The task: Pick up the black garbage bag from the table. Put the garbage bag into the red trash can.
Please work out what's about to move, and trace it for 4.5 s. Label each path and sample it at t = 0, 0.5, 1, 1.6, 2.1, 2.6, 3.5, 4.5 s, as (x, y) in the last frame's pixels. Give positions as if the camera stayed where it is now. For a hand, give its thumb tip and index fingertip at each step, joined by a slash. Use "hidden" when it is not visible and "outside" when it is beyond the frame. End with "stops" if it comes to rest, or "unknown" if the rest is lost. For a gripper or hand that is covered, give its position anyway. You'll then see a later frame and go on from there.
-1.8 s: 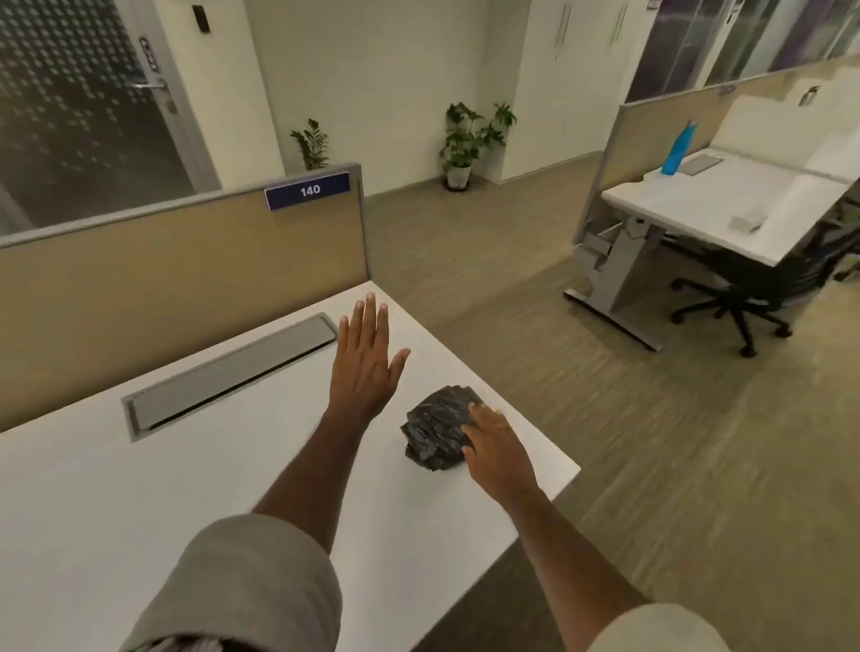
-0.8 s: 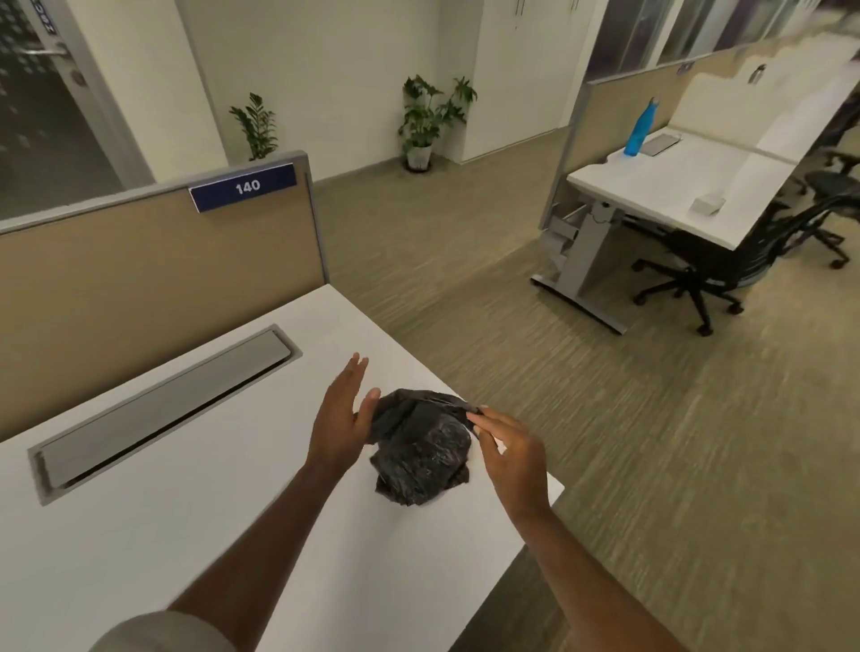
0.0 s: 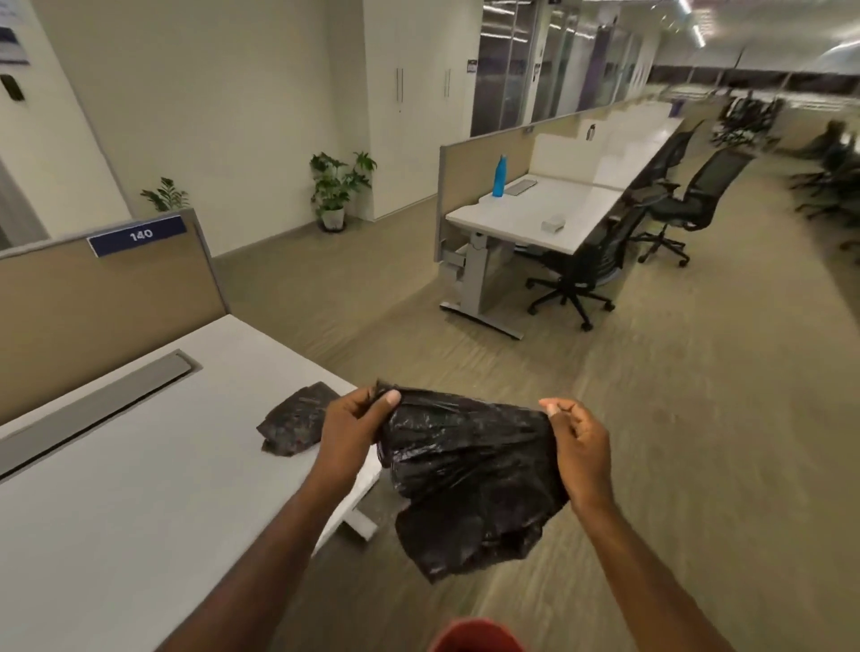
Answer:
black garbage bag: (470, 473) (520, 580) (496, 617) outside outside outside outside outside
left hand: (395, 396)/(406, 399) (520, 455)/(505, 480) (474, 548)/(473, 516) (472, 616)/(486, 600) (451, 584)/(463, 591) (442, 606)/(448, 605) (458, 607)/(448, 614) outside
right hand: (551, 406)/(538, 405) (571, 514)/(565, 525) (566, 563)/(550, 558) (602, 613)/(580, 595) (577, 622)/(563, 614) (546, 643)/(540, 637) (532, 651)/outside outside

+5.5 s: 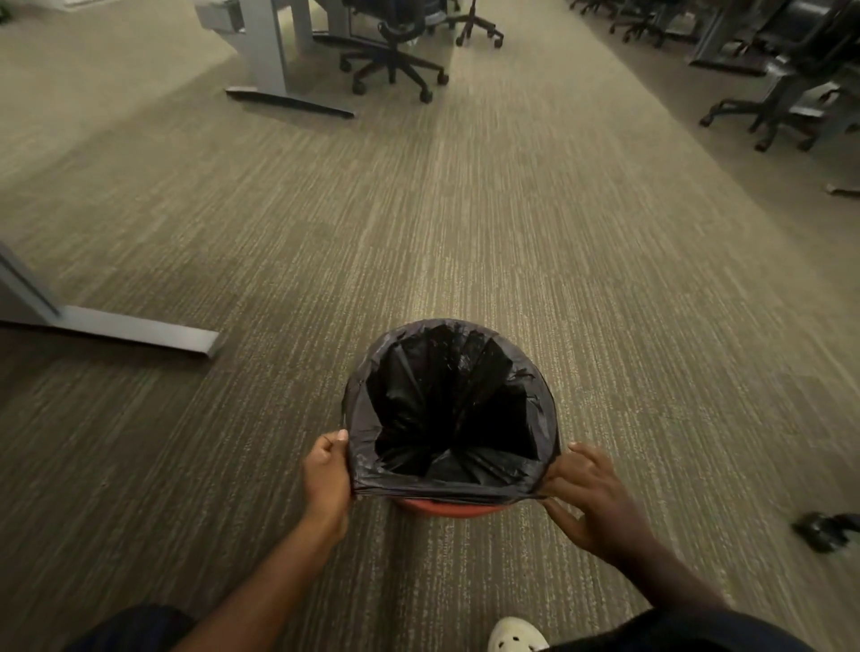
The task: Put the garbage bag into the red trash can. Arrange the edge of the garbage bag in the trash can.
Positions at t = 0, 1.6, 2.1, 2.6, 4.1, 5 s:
black garbage bag: (450, 410) (443, 415) (477, 484) (493, 508) (482, 517) (448, 475)
red trash can: (450, 450) (445, 425) (465, 464) (488, 510) (482, 524) (447, 479)
left hand: (343, 436)/(356, 439) (443, 502)/(441, 491) unknown
right hand: (544, 501)/(539, 493) (456, 415)/(440, 417) (441, 470)/(435, 456) (451, 489)/(450, 484) (466, 380)/(457, 352) (431, 518)/(439, 510)

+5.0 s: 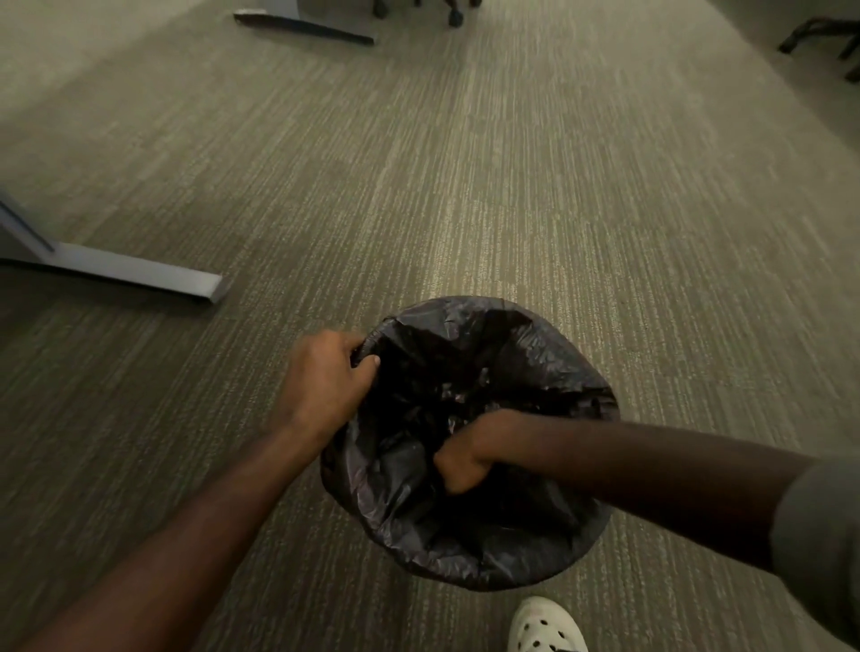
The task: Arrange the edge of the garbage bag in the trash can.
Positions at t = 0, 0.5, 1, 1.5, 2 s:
black garbage bag: (470, 441) (463, 432) (462, 429) (450, 422) (331, 306)
red trash can: (470, 446) (463, 437) (462, 436) (450, 428) (331, 314)
left hand: (374, 355)/(356, 377) (366, 348)/(357, 363) (344, 327)/(330, 349) (331, 366)/(326, 384) (197, 297)/(198, 315)
right hand: (449, 488)/(458, 478) (484, 428)/(498, 420) (560, 365)/(579, 342) (566, 370)/(566, 375) (419, 238)/(425, 247)

